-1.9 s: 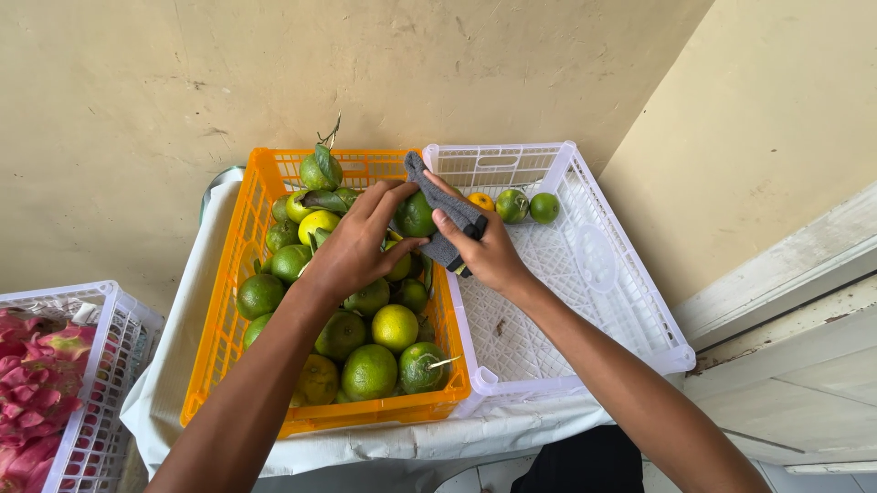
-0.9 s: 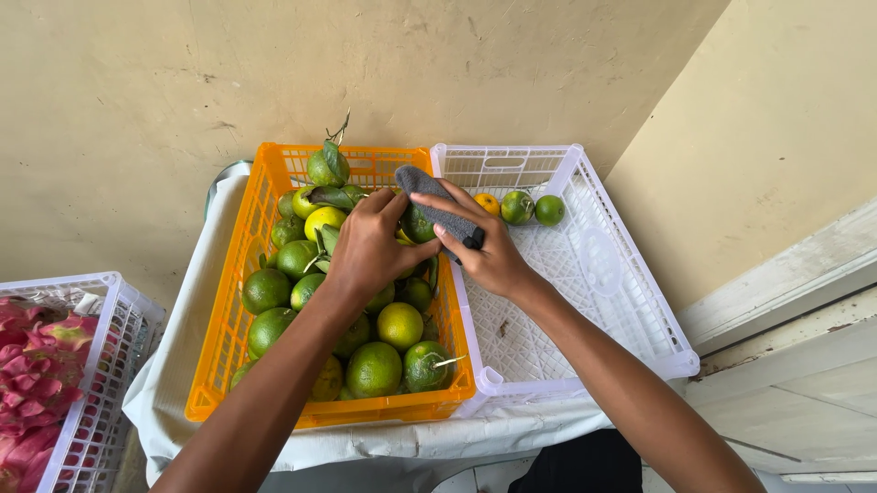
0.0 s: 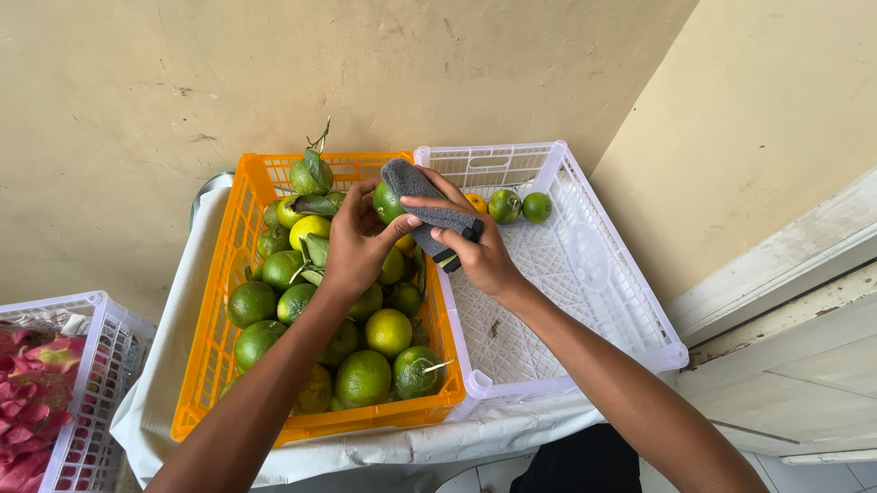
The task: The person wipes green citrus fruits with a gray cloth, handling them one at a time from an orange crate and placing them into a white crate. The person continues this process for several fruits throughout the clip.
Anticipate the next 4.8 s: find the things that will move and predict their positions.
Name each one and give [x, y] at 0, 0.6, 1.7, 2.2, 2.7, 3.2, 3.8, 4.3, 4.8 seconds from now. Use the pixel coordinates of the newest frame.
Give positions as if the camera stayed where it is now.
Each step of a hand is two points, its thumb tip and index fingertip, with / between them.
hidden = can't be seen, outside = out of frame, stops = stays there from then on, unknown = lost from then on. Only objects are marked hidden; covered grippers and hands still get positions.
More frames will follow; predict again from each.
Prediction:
gray cloth: [430, 208] [411, 255] [442, 212] [486, 184] [630, 204] [634, 208] [626, 212] [620, 213] [495, 173]
dark green citrus fruit: [391, 201] [366, 198] [414, 223] [383, 189] [526, 223] [519, 226] [512, 229] stops
yellowish-green citrus fruit: [311, 177] [311, 177] [311, 177] [311, 177] [311, 177] [311, 177] [311, 177] [310, 177] [394, 192]
left hand: [419, 219]/[390, 180] [382, 216]/[366, 173] [432, 249]/[425, 199] [402, 211]/[365, 166] [525, 253]/[538, 219] [527, 246]/[519, 210] [516, 238]/[518, 200] [333, 184]/[296, 184] [398, 191]/[388, 176]
right hand: [431, 230]/[401, 196] [424, 252]/[389, 229] [441, 211]/[417, 179] [543, 159]/[511, 140] [679, 179]/[667, 162] [679, 186]/[666, 169] [675, 189]/[661, 173] [666, 190]/[651, 175] [491, 193]/[478, 159]

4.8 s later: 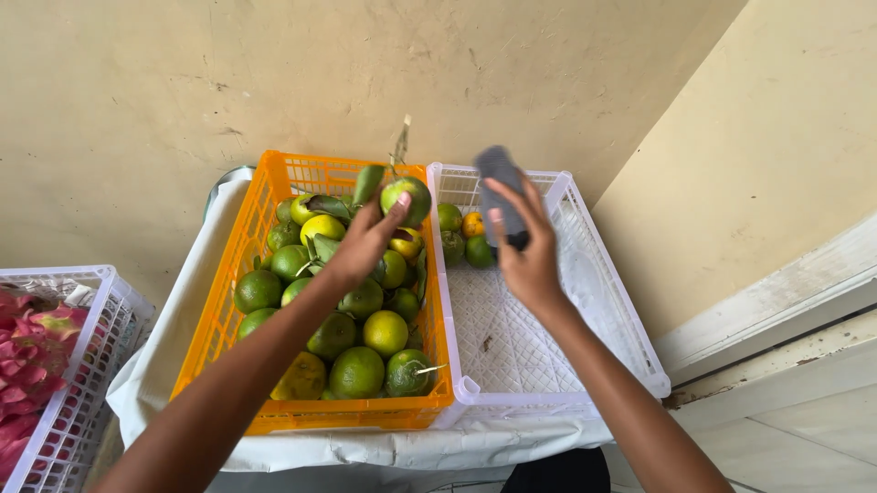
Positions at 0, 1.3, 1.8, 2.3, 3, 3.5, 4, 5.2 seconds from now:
gray cloth: [502, 194] [381, 206] [378, 207] [383, 206] [423, 205] [422, 236] [418, 252] [389, 217]
yellowish-green citrus fruit: [406, 201] [368, 205] [370, 209] [370, 208] [377, 205] [378, 220] [378, 215] [379, 222]
left hand: [409, 202]/[400, 187] [374, 185]/[400, 197] [368, 194]/[396, 211] [363, 189]/[404, 197] [363, 181]/[377, 191] [382, 195]/[399, 198] [376, 198]/[390, 193] [361, 191]/[391, 211]
right hand: [496, 212]/[487, 180] [395, 239]/[370, 214] [389, 242]/[362, 227] [383, 250]/[370, 228] [434, 217]/[429, 185] [409, 233]/[413, 214] [416, 228]/[412, 218] [404, 240]/[378, 208]

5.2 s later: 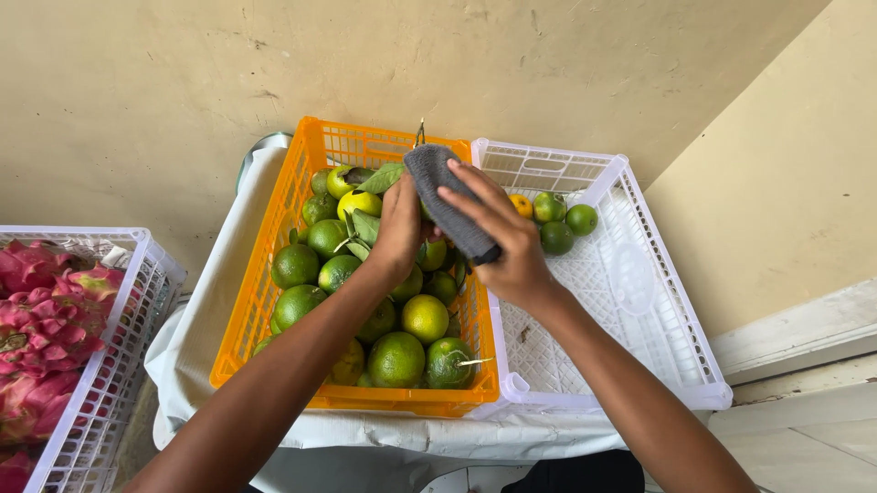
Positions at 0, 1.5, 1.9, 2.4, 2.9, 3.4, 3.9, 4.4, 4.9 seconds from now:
gray cloth: [447, 199] [473, 241] [465, 201] [455, 198] [476, 235] [474, 210] [477, 213] [465, 201] [455, 198]
yellowish-green citrus fruit: [429, 203] [461, 215] [443, 194] [437, 196] [457, 213] [439, 194] [449, 195] [439, 191] [431, 187]
left hand: [410, 167]/[440, 190] [483, 252]/[472, 176] [458, 213]/[437, 153] [469, 216]/[440, 157] [472, 238]/[457, 183] [463, 211]/[441, 169] [471, 214]/[452, 154] [462, 212]/[429, 159] [458, 197]/[426, 153]
right hand: [460, 224]/[438, 189] [481, 238]/[470, 235] [482, 243]/[447, 180] [487, 243]/[447, 175] [484, 233]/[479, 175] [493, 222]/[468, 165] [488, 233]/[466, 171] [490, 239]/[456, 169] [490, 244]/[441, 175]

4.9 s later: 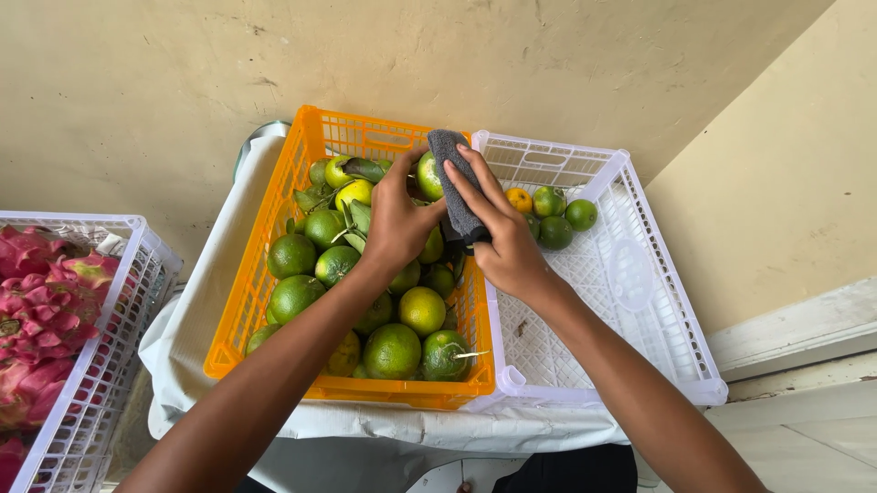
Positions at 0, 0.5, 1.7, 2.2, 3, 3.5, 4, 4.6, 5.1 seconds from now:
gray cloth: [456, 188] [487, 209] [452, 195] [459, 191] [493, 215] [476, 181] [472, 176] [468, 185] [491, 194]
yellowish-green citrus fruit: [432, 177] [465, 171] [428, 192] [440, 188] [464, 192] [440, 152] [439, 159] [447, 169] [475, 170]
left hand: [459, 187]/[428, 143] [455, 185]/[455, 134] [432, 204]/[432, 177] [465, 208]/[452, 149] [478, 224]/[464, 162] [406, 132]/[442, 137] [422, 160]/[454, 161] [455, 193]/[444, 126] [475, 200]/[459, 137]
right hand: [491, 235]/[443, 164] [492, 218]/[494, 173] [486, 240]/[432, 184] [487, 231]/[446, 169] [491, 223]/[478, 188] [491, 223]/[469, 154] [483, 218]/[446, 175] [485, 231]/[452, 162] [498, 221]/[523, 137]

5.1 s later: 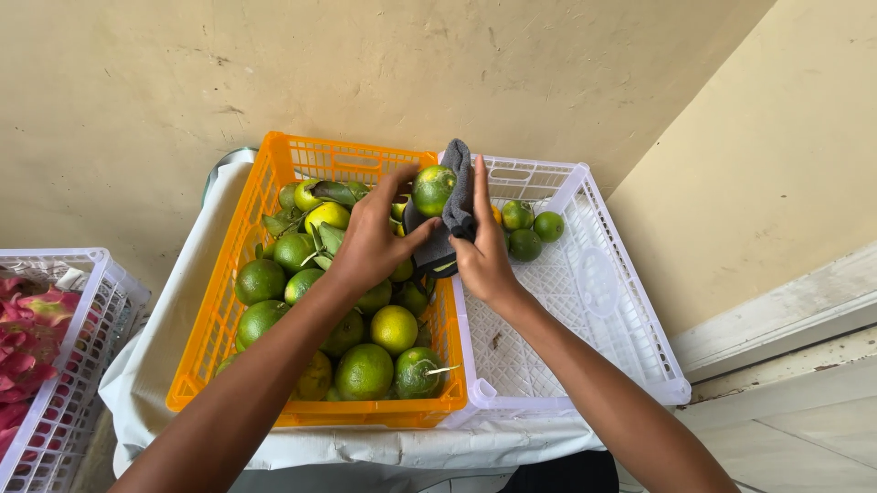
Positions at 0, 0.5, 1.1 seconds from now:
gray cloth: [452, 212] [432, 198] [452, 252]
yellowish-green citrus fruit: [434, 190] [435, 207] [436, 225]
left hand: [437, 219]/[417, 160] [427, 219]/[422, 168] [425, 244]/[443, 198]
right hand: [461, 238]/[477, 157] [456, 242]/[404, 187] [466, 241]/[456, 227]

